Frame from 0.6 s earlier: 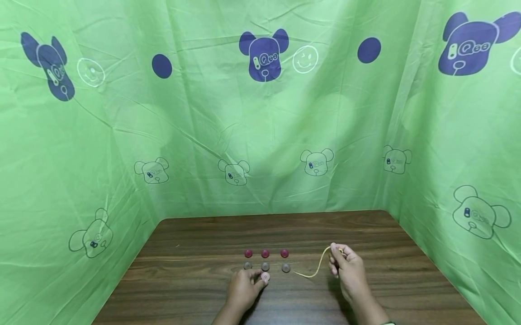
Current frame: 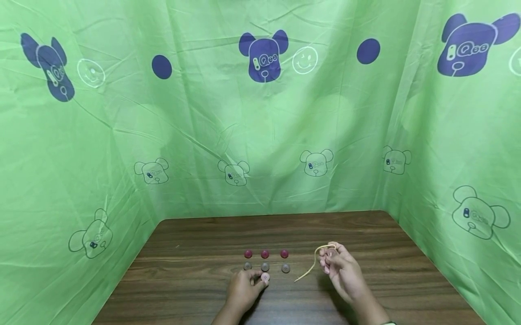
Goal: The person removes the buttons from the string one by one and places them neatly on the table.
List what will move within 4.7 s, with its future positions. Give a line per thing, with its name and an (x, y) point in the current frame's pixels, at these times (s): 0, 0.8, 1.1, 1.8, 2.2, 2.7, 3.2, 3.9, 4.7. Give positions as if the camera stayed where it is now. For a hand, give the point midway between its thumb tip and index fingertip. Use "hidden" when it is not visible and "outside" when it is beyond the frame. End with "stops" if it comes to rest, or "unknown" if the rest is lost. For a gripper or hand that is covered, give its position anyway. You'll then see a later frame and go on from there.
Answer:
yellow string: (315, 257) (317, 268) (314, 270) (310, 272) (305, 274) (301, 278) (297, 285) (295, 289) (295, 280)
pale pink button: (330, 255) (323, 255) (321, 257) (317, 258) (311, 262) (302, 269) (296, 275) (291, 282) (291, 282)
left hand: (265, 281) (265, 282) (265, 282) (263, 275) (269, 274) (282, 278) (287, 281) (291, 285) (291, 284)
right hand: (327, 252) (318, 253) (317, 255) (313, 257) (309, 263) (302, 273) (297, 279) (293, 285) (293, 285)

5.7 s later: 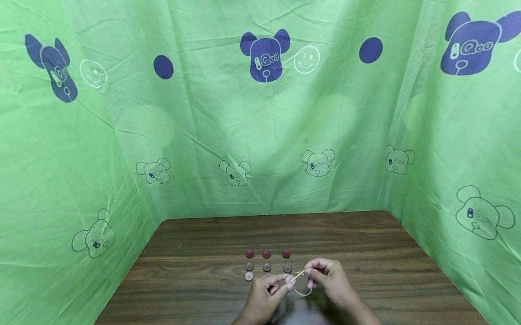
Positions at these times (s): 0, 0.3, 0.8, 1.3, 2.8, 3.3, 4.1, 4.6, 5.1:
yellow string: (300, 292) (303, 290) (306, 270) (319, 265) (367, 263) (358, 265) (351, 268) (339, 268) (340, 267)
right hand: (305, 274) (309, 270) (327, 264) (350, 254) (383, 243) (373, 244) (359, 254) (350, 261) (352, 259)

